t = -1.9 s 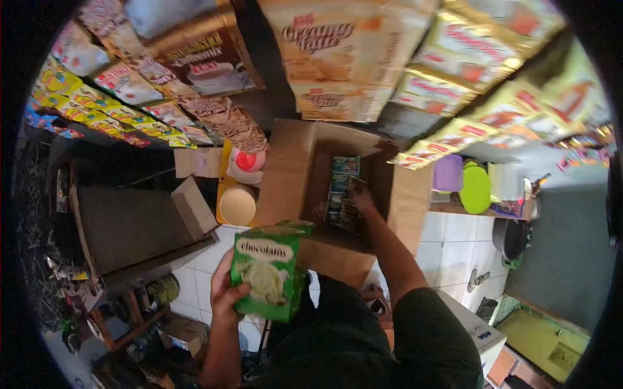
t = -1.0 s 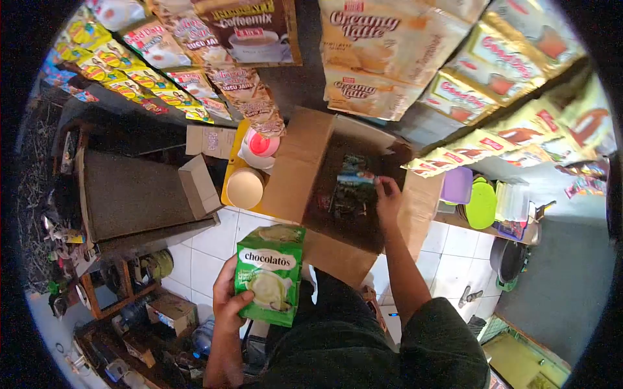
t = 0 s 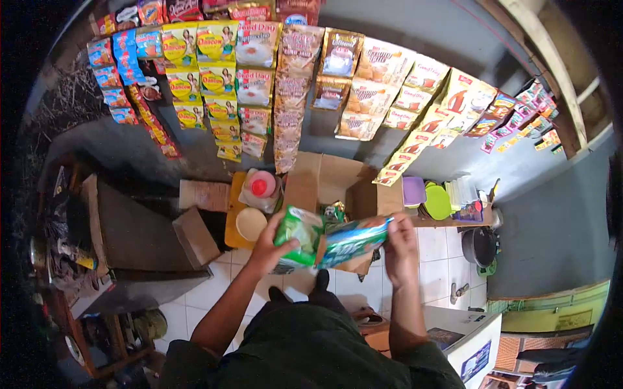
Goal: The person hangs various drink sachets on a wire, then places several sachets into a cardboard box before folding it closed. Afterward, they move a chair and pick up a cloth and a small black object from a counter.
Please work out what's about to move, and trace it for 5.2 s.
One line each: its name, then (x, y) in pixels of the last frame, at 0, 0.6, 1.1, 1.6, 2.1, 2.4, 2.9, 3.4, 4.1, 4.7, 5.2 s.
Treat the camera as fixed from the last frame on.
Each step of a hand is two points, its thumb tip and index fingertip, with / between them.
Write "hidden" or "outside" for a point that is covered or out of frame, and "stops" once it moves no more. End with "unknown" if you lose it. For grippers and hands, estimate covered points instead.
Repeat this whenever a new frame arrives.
green Chocolatos sachet strip: (299, 238) (265, 239) (273, 266) (288, 266) (284, 258) (271, 255) (246, 238) (291, 226) (328, 208) (384, 146) (393, 97)
blue-green ABC Iced sachet strip: (354, 241) (328, 249) (319, 250) (336, 252) (348, 249) (351, 238) (346, 232) (320, 266) (377, 199) (426, 181) (438, 124)
left hand: (298, 242)/(286, 211) (258, 223)/(255, 208) (296, 257)/(295, 247) (308, 266)/(305, 255) (298, 279)/(296, 267) (286, 276)/(284, 263) (243, 217)/(240, 186) (293, 220)/(293, 212) (287, 162)/(281, 129) (331, 70)/(344, 48) outside
right hand: (394, 222)/(387, 223) (382, 222)/(378, 221) (369, 222)/(360, 221) (365, 225)/(352, 215) (405, 207)/(392, 194) (410, 210)/(406, 188) (377, 201)/(368, 199) (316, 235)/(325, 213) (346, 206)/(354, 190) (405, 196)/(405, 173) (412, 112)/(412, 106)

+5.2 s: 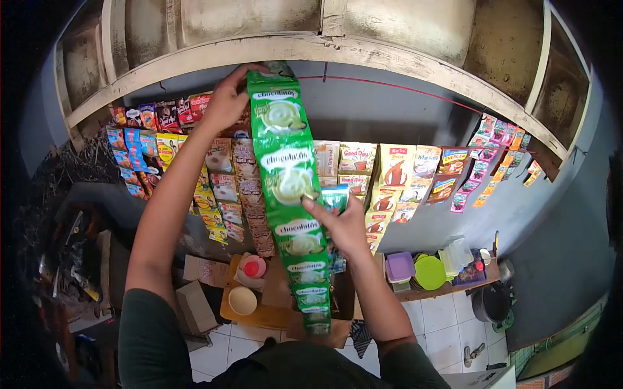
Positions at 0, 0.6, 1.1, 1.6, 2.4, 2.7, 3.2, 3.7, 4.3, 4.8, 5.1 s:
green Chocolatos sachet strip: (291, 194) (243, 152) (232, 170) (227, 149) (239, 146) (248, 137) (249, 135) (277, 152) (259, 125) (282, 104) (274, 100)
blue-green ABC Iced sachet strip: (335, 209) (321, 186) (297, 227) (309, 184) (304, 180) (306, 178) (331, 221) (355, 230) (356, 233) (363, 241) (361, 241)
left hand: (258, 87)/(264, 71) (250, 114)/(271, 80) (257, 81)/(275, 67) (247, 106)/(266, 91) (261, 85)/(265, 75) (266, 78)/(262, 70) (271, 92)/(270, 91) (277, 208)/(266, 203) (255, 156)/(252, 138) (288, 135)/(274, 126) (283, 135)/(281, 115)
right hand: (306, 204)/(314, 198) (295, 140)/(302, 138) (275, 185)/(287, 172) (287, 141)/(296, 145) (281, 125)/(288, 127) (317, 133)/(316, 154) (360, 171)/(356, 174) (377, 194)/(374, 200) (379, 199)/(376, 203) (385, 208)/(381, 214) (383, 207)/(380, 215)

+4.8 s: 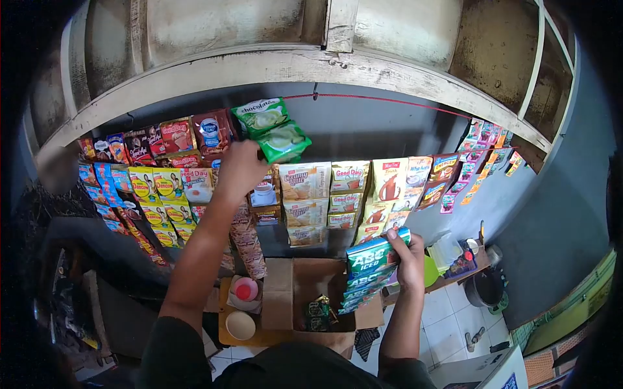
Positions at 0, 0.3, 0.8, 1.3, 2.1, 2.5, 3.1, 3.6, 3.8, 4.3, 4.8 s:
green Chocolatos sachet strip: (274, 131) (271, 132) (261, 130) (257, 138) (288, 146) (288, 146) (288, 146) (288, 146) (288, 146) (288, 146) (266, 143)
blue-green ABC Iced sachet strip: (371, 266) (369, 267) (360, 261) (360, 256) (374, 269) (380, 271) (377, 257) (388, 255) (391, 247) (383, 238) (394, 251)
red hanging wire: (316, 95) (316, 95) (316, 95) (316, 95) (319, 95) (316, 92) (316, 105) stops
left hand: (275, 159)/(258, 150) (272, 163)/(269, 141) (279, 157)/(269, 152) (252, 118)/(243, 108) (312, 102)/(302, 101) (310, 97)/(307, 95) (309, 112)/(304, 106) (319, 183)/(317, 151) (340, 266)/(343, 226) (324, 248)/(327, 228) (257, 125)/(259, 114)
right hand: (390, 232)/(385, 237) (388, 231)/(384, 237) (377, 229)/(373, 232) (385, 231)/(381, 224) (399, 245)/(396, 243) (403, 245)/(398, 242) (398, 234)/(394, 232) (415, 244)/(406, 231) (426, 238)/(413, 216) (422, 232)/(405, 205) (431, 239)/(417, 212)

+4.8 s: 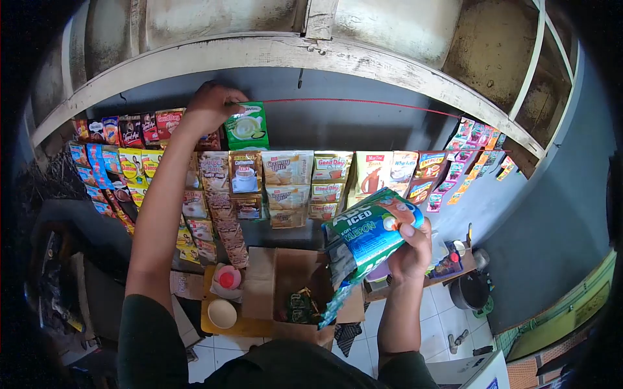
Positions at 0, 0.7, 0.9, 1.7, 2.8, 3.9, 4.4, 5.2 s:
blue-green ABC Iced sachet strip: (368, 241) (391, 244) (405, 255) (350, 190) (334, 154) (311, 164) (310, 198) (306, 137)
left hand: (243, 111)/(246, 101) (325, 263)/(326, 247) (297, 219)/(319, 198) (279, 94)/(287, 85) (326, 183)/(322, 168) (295, 167)/(296, 164) (317, 228)/(312, 217) (282, 162)/(283, 132)
right hand: (407, 231)/(394, 204) (442, 240)/(418, 196) (472, 258)/(436, 217) (397, 244)/(386, 211) (349, 100)/(348, 96) (321, 100)/(341, 93) (311, 110)/(315, 106) (311, 104)/(317, 98)

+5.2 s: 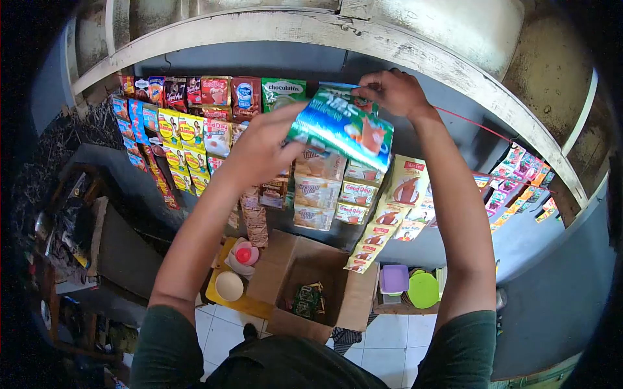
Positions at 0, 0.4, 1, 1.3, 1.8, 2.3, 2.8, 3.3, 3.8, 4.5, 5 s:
green Chocolatos sachet strip: (283, 95) (283, 95) (283, 95) (283, 95) (283, 95) (283, 95) (283, 95) (286, 109) (285, 109) (279, 188) (279, 188)
blue-green ABC Iced sachet strip: (343, 126) (338, 128) (345, 128) (345, 127) (344, 129) (341, 130) (349, 119) (350, 116) (333, 115) hidden hidden
left hand: (310, 146)/(316, 116) (330, 126)/(312, 128) (313, 157)/(320, 138) (315, 142)/(315, 127) (307, 157)/(316, 137) (309, 165)/(314, 129) (309, 127)/(314, 124) (286, 92)/(286, 78) (272, 111)/(282, 85) (278, 303)/(283, 295) (288, 317)/(286, 304)
right hand: (355, 94)/(364, 90) (359, 90)/(369, 88) (360, 92)/(366, 85) (360, 94)/(367, 91) (361, 97)/(365, 93) (361, 100)/(364, 92) (361, 100)/(363, 94) (363, 102)/(367, 97) (330, 113)/(335, 86) (319, 304)/(323, 300) (301, 306)/(307, 304)

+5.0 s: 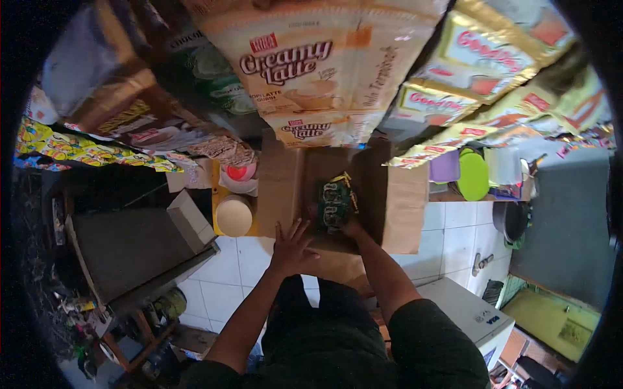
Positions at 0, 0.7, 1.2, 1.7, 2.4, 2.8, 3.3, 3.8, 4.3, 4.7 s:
green Milo sachet strip: (334, 204) (326, 202) (326, 202) (359, 220) (402, 240) (404, 243) (388, 241) (392, 250) (362, 331) outside
orange Ovaltine sachet: hidden hidden hidden (321, 214) (321, 214) (319, 211) (316, 207) (314, 205) (264, 283) (131, 346)
left hand: (318, 257)/(311, 237) (320, 259)/(312, 243) (319, 258)/(313, 238) (341, 254)/(334, 227) (358, 283)/(356, 269) (337, 214)/(336, 215) (328, 195)/(326, 193) (310, 217)/(311, 211) (251, 304)/(239, 281) (134, 381)/(89, 338)
right hand: (330, 221)/(335, 213) (326, 210)/(336, 197) (335, 201)/(336, 201) (383, 218)/(383, 215) (426, 222)/(407, 214) (419, 239)/(424, 207) (396, 251)/(394, 235) (403, 258)/(399, 240) (379, 331)/(389, 290) outside

